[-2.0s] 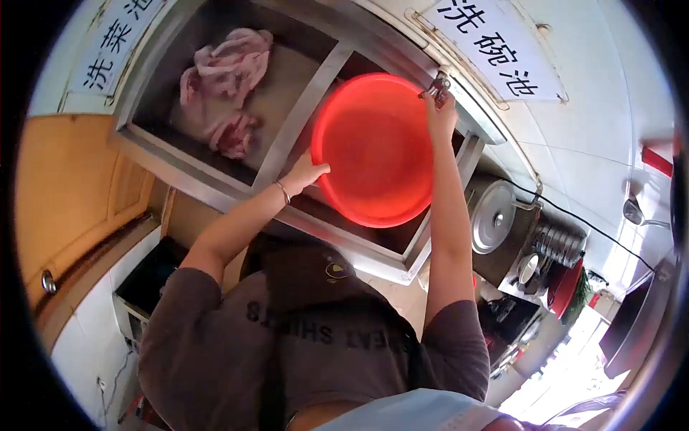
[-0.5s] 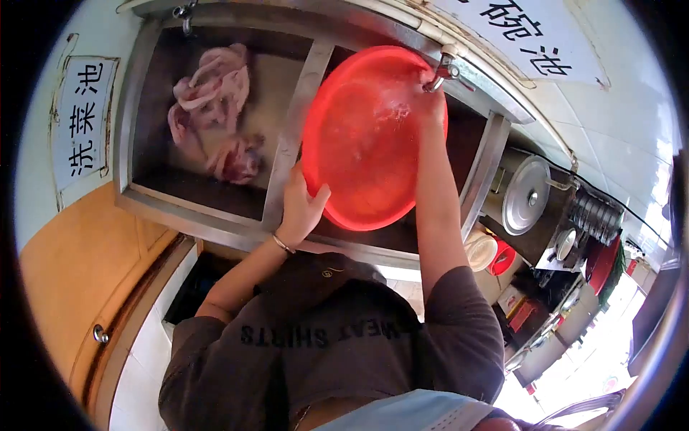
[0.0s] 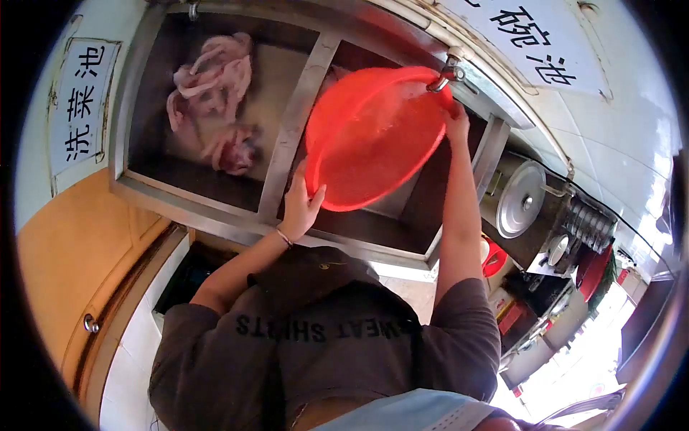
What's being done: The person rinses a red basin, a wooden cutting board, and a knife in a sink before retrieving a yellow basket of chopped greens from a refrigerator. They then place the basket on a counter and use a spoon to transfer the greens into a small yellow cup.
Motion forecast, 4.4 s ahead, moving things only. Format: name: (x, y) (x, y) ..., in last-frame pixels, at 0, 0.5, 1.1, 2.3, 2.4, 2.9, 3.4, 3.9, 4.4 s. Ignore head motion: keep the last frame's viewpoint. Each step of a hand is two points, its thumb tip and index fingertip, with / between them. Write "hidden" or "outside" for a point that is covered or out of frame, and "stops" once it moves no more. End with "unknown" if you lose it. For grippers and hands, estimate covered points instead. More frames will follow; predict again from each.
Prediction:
large red plastic basin: (377, 137) (426, 155) (390, 131) (367, 165) (396, 162) (438, 191) (449, 197) (446, 194) (436, 197)
left hand: (322, 187)/(308, 160) (366, 114)/(360, 109) (394, 81)/(383, 68) (425, 230)/(426, 207) (448, 259)/(454, 229) (384, 271)/(383, 253) (355, 302)/(335, 275) (286, 288)/(269, 262) (275, 285)/(258, 260)
right hand: (444, 108)/(450, 100) (493, 163)/(503, 162) (429, 181)/(433, 176) (404, 233)/(403, 224) (440, 240)/(433, 233) (481, 283)/(474, 269) (487, 296)/(482, 276) (476, 296)/(471, 273) (451, 286)/(463, 268)

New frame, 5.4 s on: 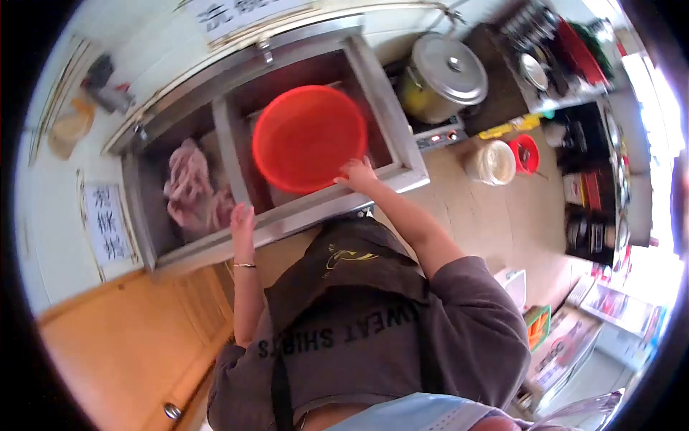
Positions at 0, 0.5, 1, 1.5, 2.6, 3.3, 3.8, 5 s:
round wooden cutting board: hidden hidden (484, 81) (477, 72) (517, 192) (415, 183) (406, 197) (151, 196)
left hand: (249, 210)/(243, 204) (353, 152)/(348, 152) (417, 125)/(391, 118) (416, 122)/(392, 115) (453, 164)/(456, 189) (356, 198)/(343, 183) (365, 226)/(370, 222) (147, 228)/(152, 223)
right hand: (339, 180)/(344, 168) (479, 143)/(484, 139) (484, 90)/(492, 87) (479, 83)/(483, 79) (558, 209)/(555, 186) (477, 185)/(467, 175) (456, 193)/(463, 171) (174, 166)/(182, 158)

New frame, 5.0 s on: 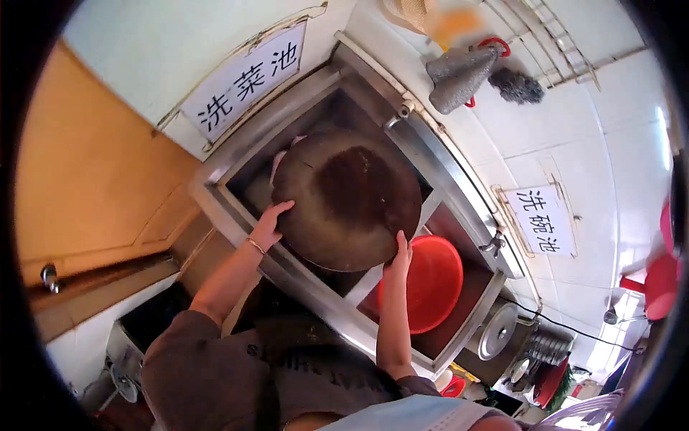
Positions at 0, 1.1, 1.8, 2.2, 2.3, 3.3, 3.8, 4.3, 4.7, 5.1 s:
round wooden cutting board: (346, 200) (354, 159) (351, 158) (350, 163) (350, 156) stops
left hand: (290, 200)/(297, 200) (309, 158)/(310, 162) (308, 160)/(302, 160) (303, 164)/(295, 161) (304, 153)/(295, 147) (299, 144)/(290, 149) (301, 146)/(290, 145) (302, 146)/(287, 146) (299, 148)/(287, 146) (301, 145)/(292, 143)
right hand: (401, 233)/(402, 226) (396, 116)/(399, 113) (328, 174)/(332, 152) (366, 146)/(377, 129) (345, 133)/(354, 114) (398, 115)/(401, 105) (403, 150)/(412, 146) (316, 203)/(314, 183) (304, 198)/(302, 178) (339, 119)/(348, 102)

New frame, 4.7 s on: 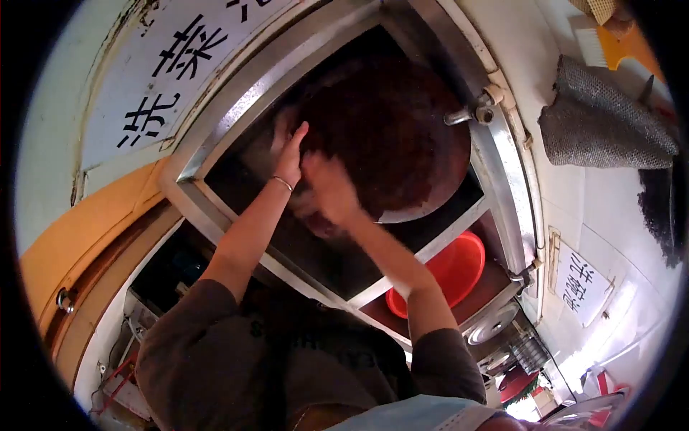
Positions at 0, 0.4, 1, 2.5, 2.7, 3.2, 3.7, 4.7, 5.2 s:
round wooden cutting board: (383, 140) (382, 142) (385, 141) (371, 300) (349, 316) (386, 362) (428, 363) hidden hidden
left hand: (305, 124)/(290, 109) (307, 124)/(295, 110) (308, 125)/(297, 111) (320, 274)/(324, 267) (297, 295)/(298, 286) (380, 390)/(374, 375) (442, 377)/(440, 362) (388, 290)/(390, 277) (260, 230)/(265, 227)
right hand: (311, 189)/(310, 161) (372, 87)/(391, 60) (391, 178)/(410, 148) (433, 367)/(424, 353) (416, 376)/(403, 362) (423, 387)/(411, 374) (421, 394)/(422, 388) unknown

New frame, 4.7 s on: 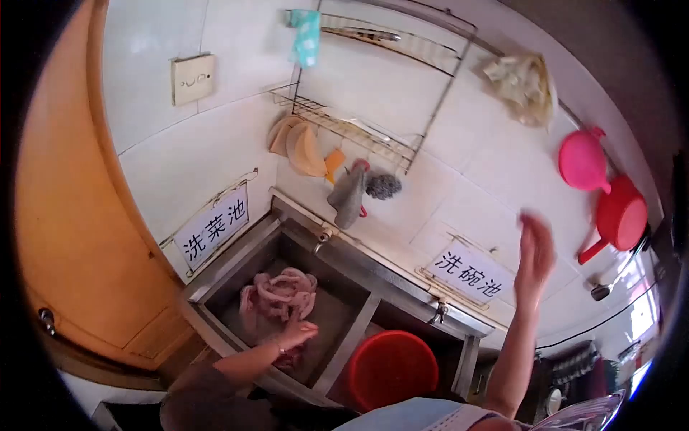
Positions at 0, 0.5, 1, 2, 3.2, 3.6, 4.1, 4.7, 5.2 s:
cleaver with black handle: (366, 33) (351, 30) (358, 11) (314, 290) (311, 267) (309, 277) (320, 269) (317, 278) (299, 251)
left hand: (316, 331)/(317, 330) (238, 318)/(241, 319) (223, 293)/(226, 295) (292, 252)/(299, 242) (322, 266)/(318, 264) (282, 241)/(284, 246) (311, 274)/(309, 272) (291, 236)/(290, 241) (279, 263)/(281, 267)
right hand: (526, 233)/(527, 217) (373, 23)/(380, 21) (425, 21)/(428, 13) (318, 308)/(326, 307) (321, 286)/(327, 282) (320, 292)/(324, 286) (329, 283)/(325, 284) (327, 284)/(325, 290) (313, 262)/(313, 264)

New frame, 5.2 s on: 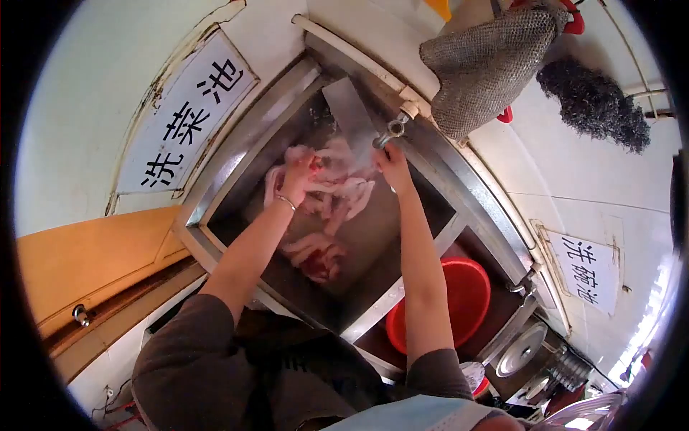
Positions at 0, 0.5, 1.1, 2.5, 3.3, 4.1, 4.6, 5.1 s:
cleaver with black handle: (354, 121) (333, 190) (306, 287) outside outside (458, 421) (456, 422) outside
left hand: (313, 152)/(317, 156) (420, 139)/(393, 133) (417, 167)/(406, 135) (306, 342)/(314, 333) (399, 422)/(416, 417) (370, 360)/(373, 346) (429, 385)/(427, 367) outside/(493, 425)
right hand: (375, 151)/(375, 153) (345, 286)/(348, 266) (316, 323)/(316, 308) outside outside outside outside/(444, 427) outside

